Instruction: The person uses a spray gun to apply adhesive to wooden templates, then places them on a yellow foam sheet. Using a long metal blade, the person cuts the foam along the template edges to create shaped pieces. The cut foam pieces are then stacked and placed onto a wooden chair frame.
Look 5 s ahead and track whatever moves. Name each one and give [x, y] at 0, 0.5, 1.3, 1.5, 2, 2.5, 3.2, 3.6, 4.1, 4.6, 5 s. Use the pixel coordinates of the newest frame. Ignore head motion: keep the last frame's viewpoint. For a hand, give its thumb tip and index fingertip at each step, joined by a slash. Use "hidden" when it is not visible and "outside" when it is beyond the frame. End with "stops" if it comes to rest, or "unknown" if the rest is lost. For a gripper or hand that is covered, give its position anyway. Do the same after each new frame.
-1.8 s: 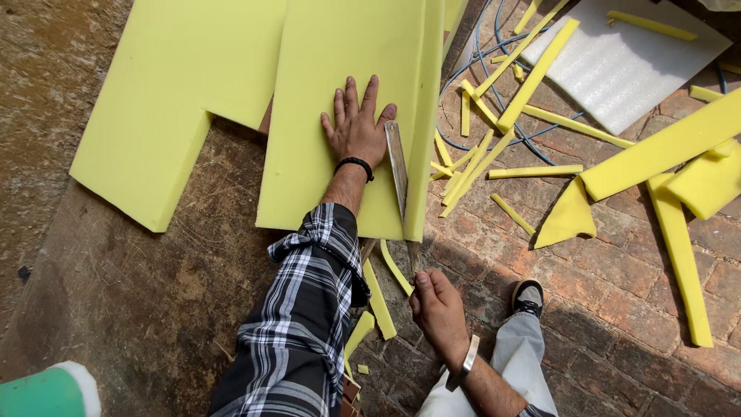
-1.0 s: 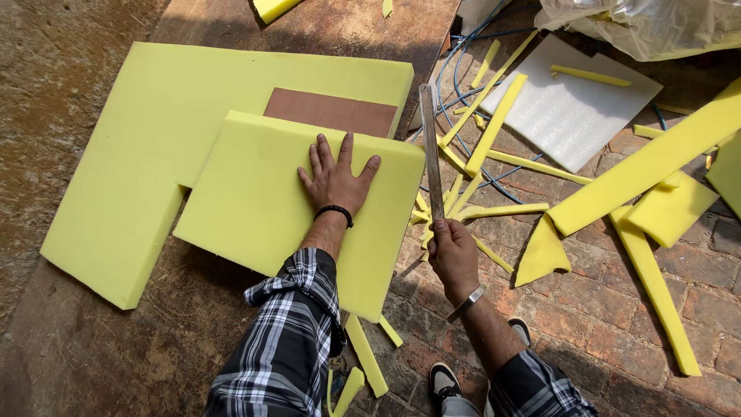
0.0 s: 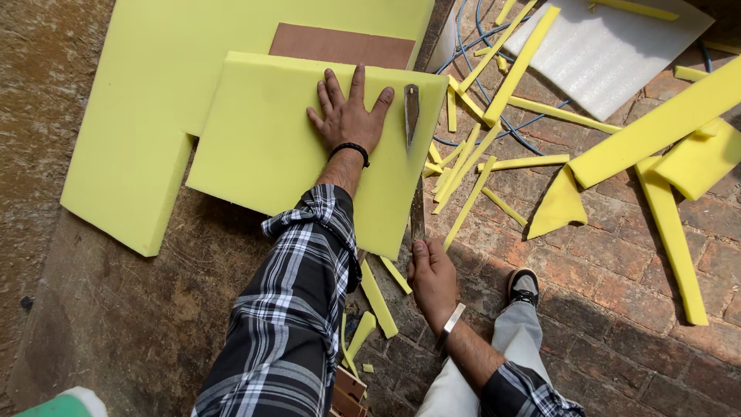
long metal blade: [416, 174] [387, 284] [445, 61] [441, 21] [422, 72] [406, 189] [382, 128] [380, 188] [420, 315] [450, 290] [565, 209]
rectangular yellow foam panel on plywood: [313, 145] [310, 139] [332, 174] [335, 171] [335, 162] [334, 148] [336, 121] [341, 122] [334, 131] [335, 135] [338, 143]
left hand: [389, 93]/[356, 67] [389, 82]/[354, 58] [385, 81]/[354, 45] [384, 70]/[349, 40] [384, 60]/[346, 30] [369, 49]/[340, 29] [364, 118]/[342, 84] [351, 110]/[347, 80] [349, 179]/[341, 149] [368, 248]/[358, 235] [382, 233]/[394, 238]
right hand: [419, 249]/[414, 267] [389, 335]/[382, 348] [458, 149]/[446, 157] [449, 103]/[437, 117] [428, 145]/[418, 163] [412, 253]/[406, 267] [407, 217]/[403, 235] [401, 289]/[398, 304] [453, 376]/[452, 384] [500, 349]/[500, 358] [551, 293]/[544, 299]

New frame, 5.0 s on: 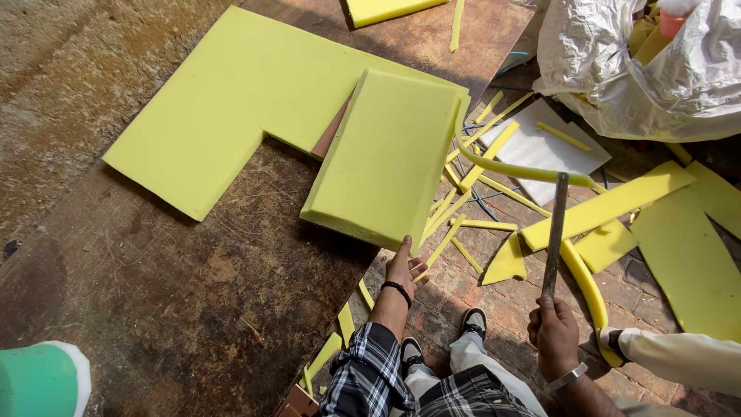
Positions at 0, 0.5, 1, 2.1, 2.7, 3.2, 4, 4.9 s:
long metal blade: [556, 235] [514, 211] [499, 181] [444, 93] [407, 100] [405, 97] [419, 106] [488, 93]
rectangular yellow foam panel on plywood: [386, 160] [380, 161] [294, 300] [290, 343] stops
square plywood template with yellow foam: [330, 133] [330, 133] [330, 133] [420, 138] [422, 125] [421, 125] [420, 130] [428, 149]
left hand: [406, 239]/[407, 250] [358, 232]/[360, 225] [354, 370]/[355, 352] [479, 141]/[415, 136] [476, 142]/[409, 133] [476, 141]/[408, 132] [477, 139]/[410, 134] [413, 136]/[391, 147]
right hand: [541, 299]/[535, 305] [536, 270]/[530, 279] [532, 225]/[532, 236] [492, 121]/[479, 101] [452, 118]/[433, 98] [449, 116]/[433, 104] [461, 117]/[443, 109] [551, 99]/[529, 79]

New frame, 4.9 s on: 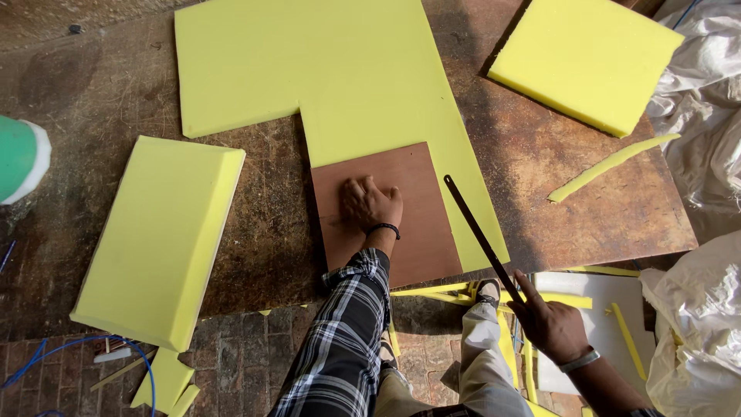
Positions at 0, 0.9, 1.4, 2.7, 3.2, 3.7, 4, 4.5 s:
long metal blade: [482, 237] [326, 176] [310, 165] [472, 143] [430, 134] [454, 256] [416, 292] [414, 261]
square plywood template with yellow foam: [386, 218] [364, 200] [365, 201] [359, 215] [384, 216] [302, 234] [309, 235] [321, 248]
left hand: [391, 193]/[367, 180] [381, 192]/[347, 180] [379, 195]/[346, 182] [372, 199]/[340, 183] [355, 204]/[346, 208] [317, 246]/[326, 245] [272, 270]/[294, 260] [363, 269]/[379, 234]
right hand: [510, 307]/[518, 272] [369, 165]/[339, 169] [356, 164]/[333, 159] [546, 124]/[507, 127] [472, 188]/[468, 161] [416, 308]/[412, 309] [391, 349]/[384, 349] [387, 309]/[373, 311]

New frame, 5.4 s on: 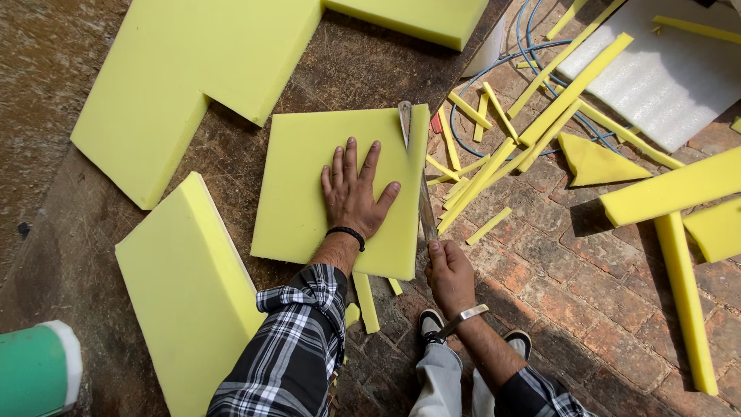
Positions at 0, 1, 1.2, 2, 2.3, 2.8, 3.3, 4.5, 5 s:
long metal blade: [417, 174] [486, 235] [463, 208] [430, 231] [440, 186] [397, 291] [381, 343] [443, 166] [396, 295]
square plywood template with yellow foam: [342, 191] [351, 214] [349, 216] [357, 213] [372, 207] [367, 208] [358, 211] stops
left hand: [396, 183]/[374, 141] [370, 166]/[336, 151] [399, 166]/[384, 137] [396, 137]/[372, 116] [411, 171]/[379, 118] [406, 178]/[383, 118] [387, 177]/[359, 134] [408, 173]/[396, 137] [410, 169]/[397, 136]
right hand: [434, 242]/[429, 262] [470, 309]/[461, 321] [470, 294]/[462, 306] [426, 313]/[422, 329] [430, 295]/[423, 310] [387, 368]/[382, 383] [380, 404]/outside [424, 259]/[416, 275] [391, 345]/[383, 360]

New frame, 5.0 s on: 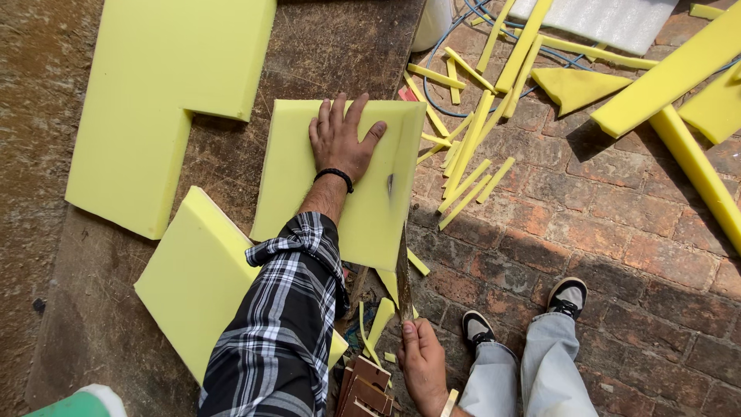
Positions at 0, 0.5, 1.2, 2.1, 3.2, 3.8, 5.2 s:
long metal blade: [401, 253] [391, 276] [441, 128] [413, 52] [409, 156] [391, 160] [265, 333]
square plywood template with yellow foam: [338, 180] [340, 177] [325, 138] [342, 163] [342, 170] [345, 156] [276, 52]
left hand: [382, 123]/[361, 96] [381, 124]/[359, 100] [374, 95]/[356, 54] [365, 92]/[341, 70] [367, 88]/[343, 66] [343, 94]/[347, 71] [306, 358]/[312, 355]
right hand: [408, 302]/[404, 318] [398, 345]/[392, 361] [453, 212]/[447, 227] [421, 143]/[416, 158] [413, 215]/[408, 231] [403, 252]/[402, 270] [362, 349]/[365, 329]

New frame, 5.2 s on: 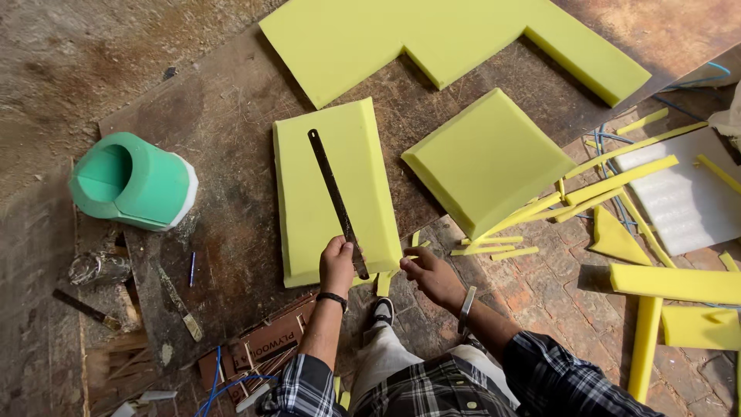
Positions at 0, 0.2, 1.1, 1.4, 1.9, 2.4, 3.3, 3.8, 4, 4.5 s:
long metal blade: [337, 203] [273, 207] hidden hidden hidden hidden hidden hidden hidden hidden
rectangular yellow foam panel on plywood: [336, 191] [328, 193] [460, 157] [539, 362] outside outside outside outside stops
left hand: [349, 244]/[354, 245] [278, 248]/[281, 242] [386, 156]/[394, 159] [508, 292]/[521, 279] [563, 410]/[585, 395] [497, 377]/[506, 372] [472, 356]/[477, 349] [466, 345]/[470, 338] [464, 336]/[466, 330] [461, 334]/[462, 324]
right hand: [405, 265]/[408, 257] [381, 259]/[402, 246] [437, 322]/[486, 320] outside outside outside outside outside outside outside

